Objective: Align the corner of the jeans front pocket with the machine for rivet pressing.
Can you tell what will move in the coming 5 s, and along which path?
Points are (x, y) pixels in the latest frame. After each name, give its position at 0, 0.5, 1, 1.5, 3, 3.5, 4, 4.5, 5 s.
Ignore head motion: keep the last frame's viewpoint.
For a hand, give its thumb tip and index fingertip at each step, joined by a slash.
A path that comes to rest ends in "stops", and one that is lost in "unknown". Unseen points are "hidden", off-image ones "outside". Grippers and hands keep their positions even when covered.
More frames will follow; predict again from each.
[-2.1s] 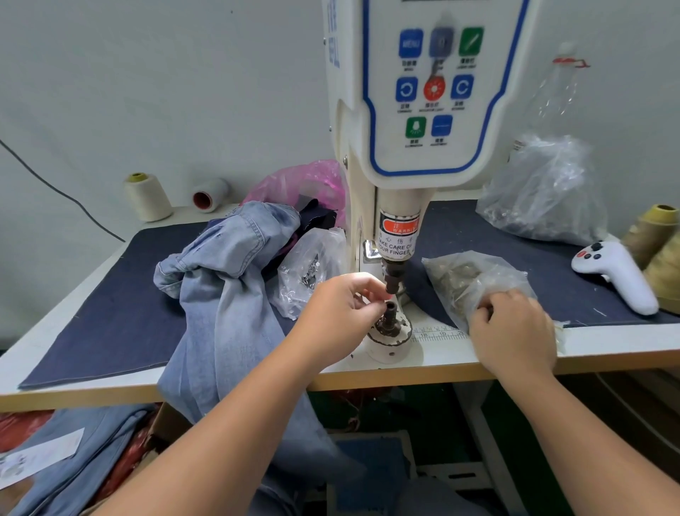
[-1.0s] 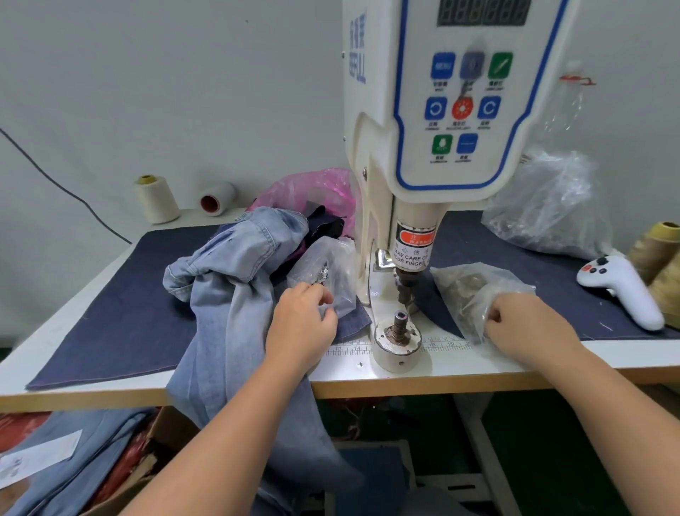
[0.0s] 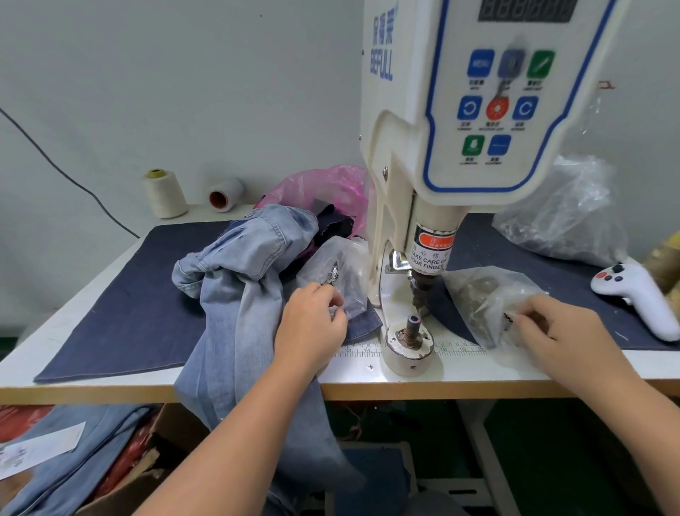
light blue jeans: (240, 317) (240, 317) (240, 317) (240, 317) (262, 334) (251, 312) (299, 369) (315, 388) (331, 418)
small metal rivet cap: (509, 317) (438, 311) (417, 310) (412, 309) hidden hidden hidden hidden hidden
left hand: (335, 306)/(339, 304) (334, 306)/(338, 305) (333, 306)/(337, 303) (333, 306)/(337, 302) (259, 266)/(238, 263) (234, 257)/(193, 235) (234, 415)/(282, 352) (278, 311)/(303, 265) (317, 361)/(328, 342)
right hand: (519, 319)/(517, 332) (435, 313)/(436, 314) (419, 312)/(433, 299) (412, 312)/(429, 298) (439, 378)/(439, 371) (375, 354)/(373, 330) (324, 302)/(367, 216) (362, 362)/(378, 300) (380, 507)/(346, 394)

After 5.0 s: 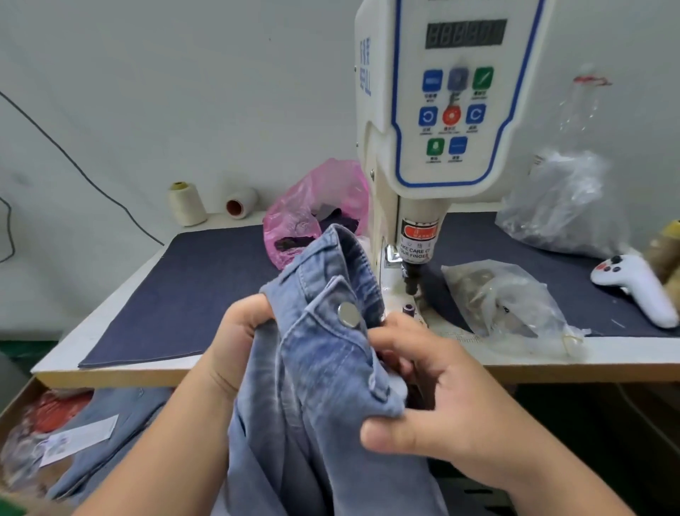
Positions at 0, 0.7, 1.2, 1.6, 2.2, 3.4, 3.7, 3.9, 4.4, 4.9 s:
light blue jeans: (324, 383) (339, 379) (366, 404) (344, 380) (354, 421) (389, 385) (402, 379) (404, 378) (400, 386) (401, 388)
left hand: (307, 327)/(321, 319) (307, 319)/(326, 278) (376, 329)/(385, 307) (353, 276)/(359, 263) (354, 337)/(357, 307) (379, 301)/(357, 309) (388, 302)/(373, 317) (387, 306)/(376, 314) stops
right hand: (353, 436)/(331, 355) (379, 364)/(408, 321) (343, 321)/(369, 259) (325, 431)/(341, 391) (383, 445)/(392, 438) (429, 313)/(415, 319) (439, 309)/(430, 311) (438, 309)/(431, 313) (444, 321)/(431, 323) (437, 316)/(441, 329)

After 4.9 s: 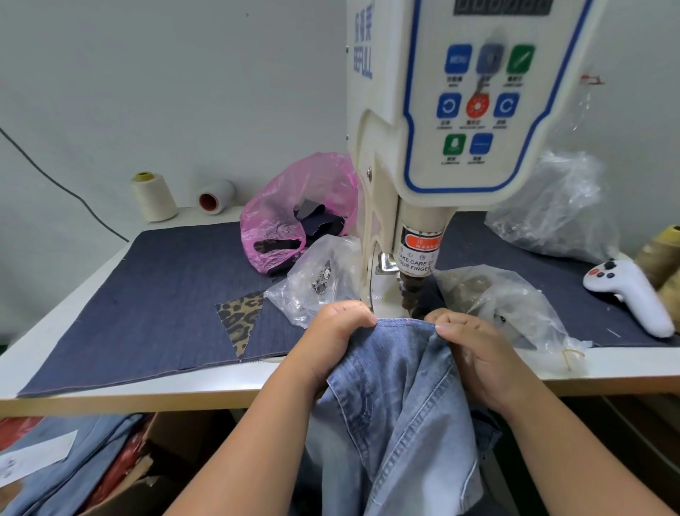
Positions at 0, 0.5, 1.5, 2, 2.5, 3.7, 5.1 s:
right hand: (434, 330)/(439, 344) (432, 326)/(430, 335) (431, 326)/(429, 336) (430, 325)/(418, 330) (433, 324)/(414, 323) stops

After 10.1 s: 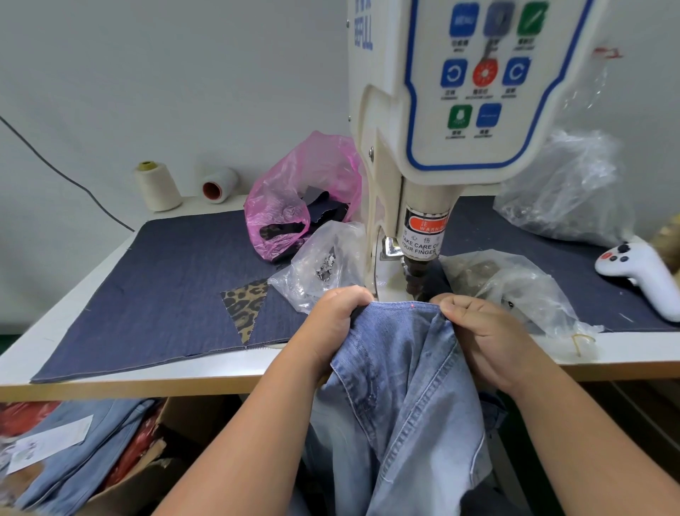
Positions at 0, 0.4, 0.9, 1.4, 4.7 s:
light blue jeans: (401, 402) (401, 402) (401, 401) (402, 403) (184, 240)
left hand: (372, 305)/(365, 317) (371, 306)/(364, 316) (371, 307)/(364, 315) (372, 307)/(364, 316) (89, 108)/(90, 123)
right hand: (436, 308)/(423, 314) (435, 309)/(422, 312) (435, 309)/(422, 315) (435, 309)/(425, 316) (359, 424)/(340, 402)

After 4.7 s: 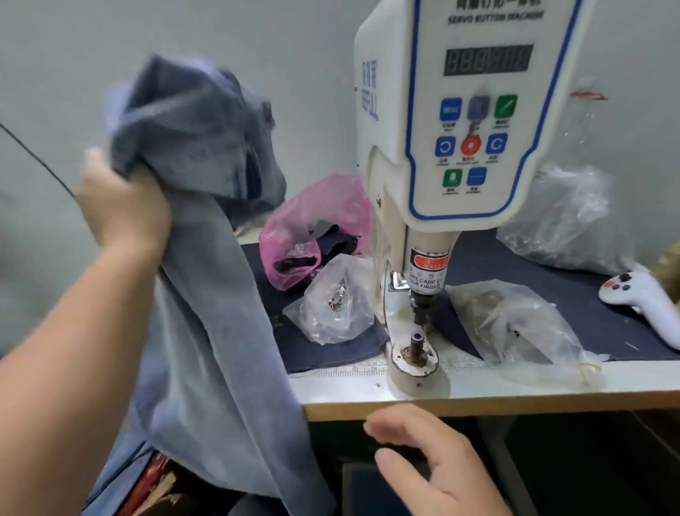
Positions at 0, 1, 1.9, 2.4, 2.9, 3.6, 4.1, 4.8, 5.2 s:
light blue jeans: (207, 277) (237, 328) stops
small metal rivet tack: hidden hidden hidden hidden hidden (401, 325) (405, 326) (420, 333) (418, 334)
left hand: (132, 164)/(130, 175) (329, 298)/(333, 299) (327, 302)/(341, 303) (331, 297)/(340, 298) (345, 295)/(351, 290) (396, 328)/(395, 315) (402, 332)/(408, 327) (416, 335)/(428, 331) (413, 335)/(428, 327)
right hand: (372, 454)/(354, 432) (526, 343)/(509, 343) (516, 336)/(512, 348) stops

